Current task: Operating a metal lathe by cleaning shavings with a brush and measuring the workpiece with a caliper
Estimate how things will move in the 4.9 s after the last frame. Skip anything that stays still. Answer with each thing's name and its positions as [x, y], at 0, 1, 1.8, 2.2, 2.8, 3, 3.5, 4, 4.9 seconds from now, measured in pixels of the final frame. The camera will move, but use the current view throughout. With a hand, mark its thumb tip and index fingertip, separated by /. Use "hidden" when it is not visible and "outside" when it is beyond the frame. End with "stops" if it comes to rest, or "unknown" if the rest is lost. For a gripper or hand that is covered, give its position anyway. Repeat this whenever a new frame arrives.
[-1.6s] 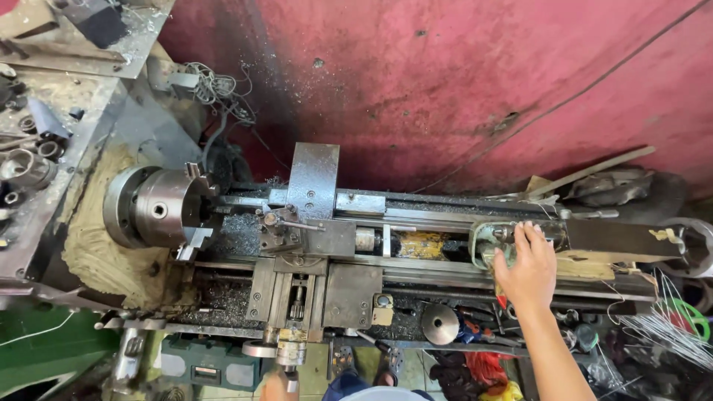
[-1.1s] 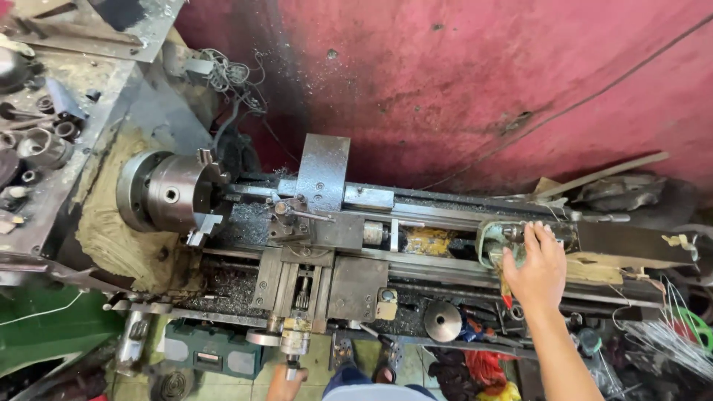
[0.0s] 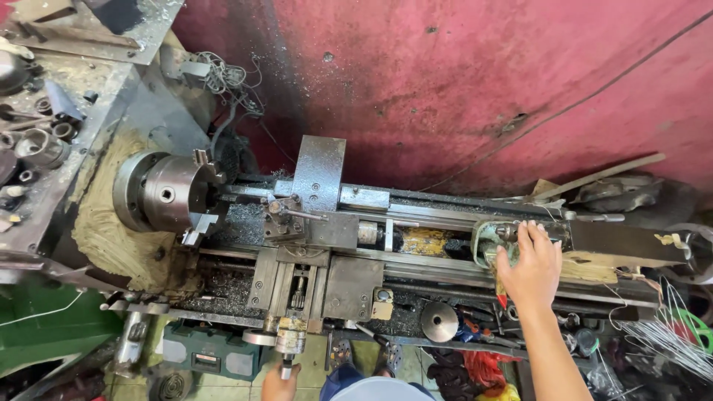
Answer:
red-tipped wooden brush: [500, 285] [505, 280] [493, 269] [410, 240] [357, 236] [377, 225] [366, 216] [358, 220] [355, 294]
left hand: [299, 365]/[292, 365] [301, 360]/[296, 365] [301, 359]/[297, 360] [268, 361]/[265, 362] [323, 238]/[321, 215] [319, 236]/[327, 217] [309, 245]/[327, 217] [300, 243]/[328, 218] [302, 246]/[325, 214]
right hand: [502, 249]/[521, 226] [497, 298]/[524, 291] [504, 281]/[507, 278] [431, 239]/[434, 236] [361, 235]/[362, 229] [387, 225]/[388, 223] [376, 212]/[375, 211] [362, 217]/[364, 219] [357, 303]/[361, 285]

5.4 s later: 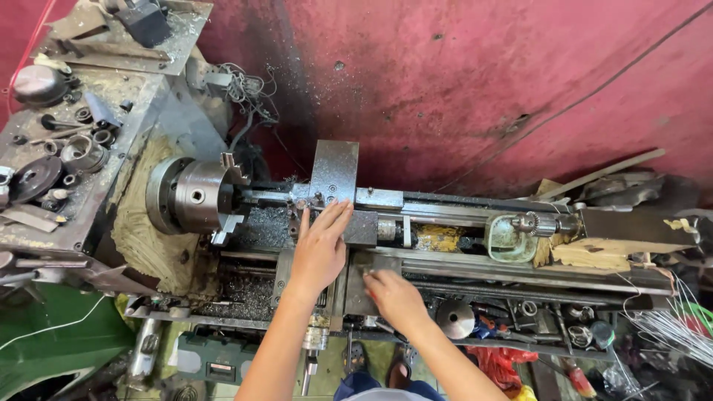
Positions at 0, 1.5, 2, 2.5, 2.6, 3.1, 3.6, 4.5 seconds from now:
red-tipped wooden brush: [371, 278] [394, 294] [372, 314] [360, 334] [361, 328] [376, 329] [391, 320] [438, 258]
right hand: [368, 291]/[368, 276] [394, 305]/[392, 292] [373, 324]/[367, 311] [361, 346]/[360, 338] [365, 336]/[363, 322] [379, 336]/[376, 329] [389, 328]/[386, 314] [442, 255]/[439, 256]

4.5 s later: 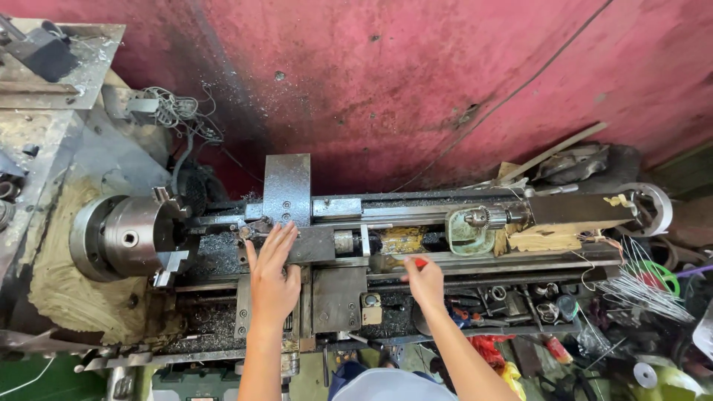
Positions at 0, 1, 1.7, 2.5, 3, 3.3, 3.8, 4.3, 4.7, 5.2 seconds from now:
red-tipped wooden brush: [401, 263] [443, 262] [458, 272] [424, 265] [420, 274] [415, 280] [410, 281] [450, 290] [396, 298] [483, 293]
right hand: [404, 260]/[402, 260] [447, 258]/[450, 258] [460, 274]/[463, 272] [429, 264]/[429, 261] [418, 279]/[421, 274] [419, 283]/[420, 278] [413, 285]/[414, 280] [453, 295]/[456, 288] [398, 310]/[394, 298] [488, 301]/[492, 293]

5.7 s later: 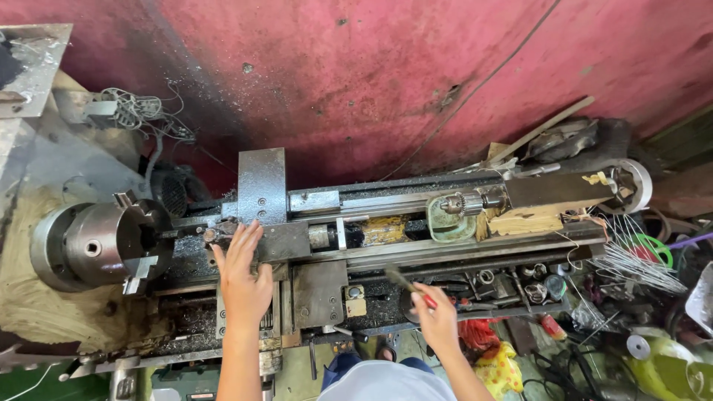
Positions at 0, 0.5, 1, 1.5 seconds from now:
red-tipped wooden brush: [411, 288] [509, 274] [478, 275] [524, 264]
right hand: [416, 298]/[415, 286] [510, 283]/[515, 274] [481, 283]/[482, 273] [522, 271]/[527, 261]

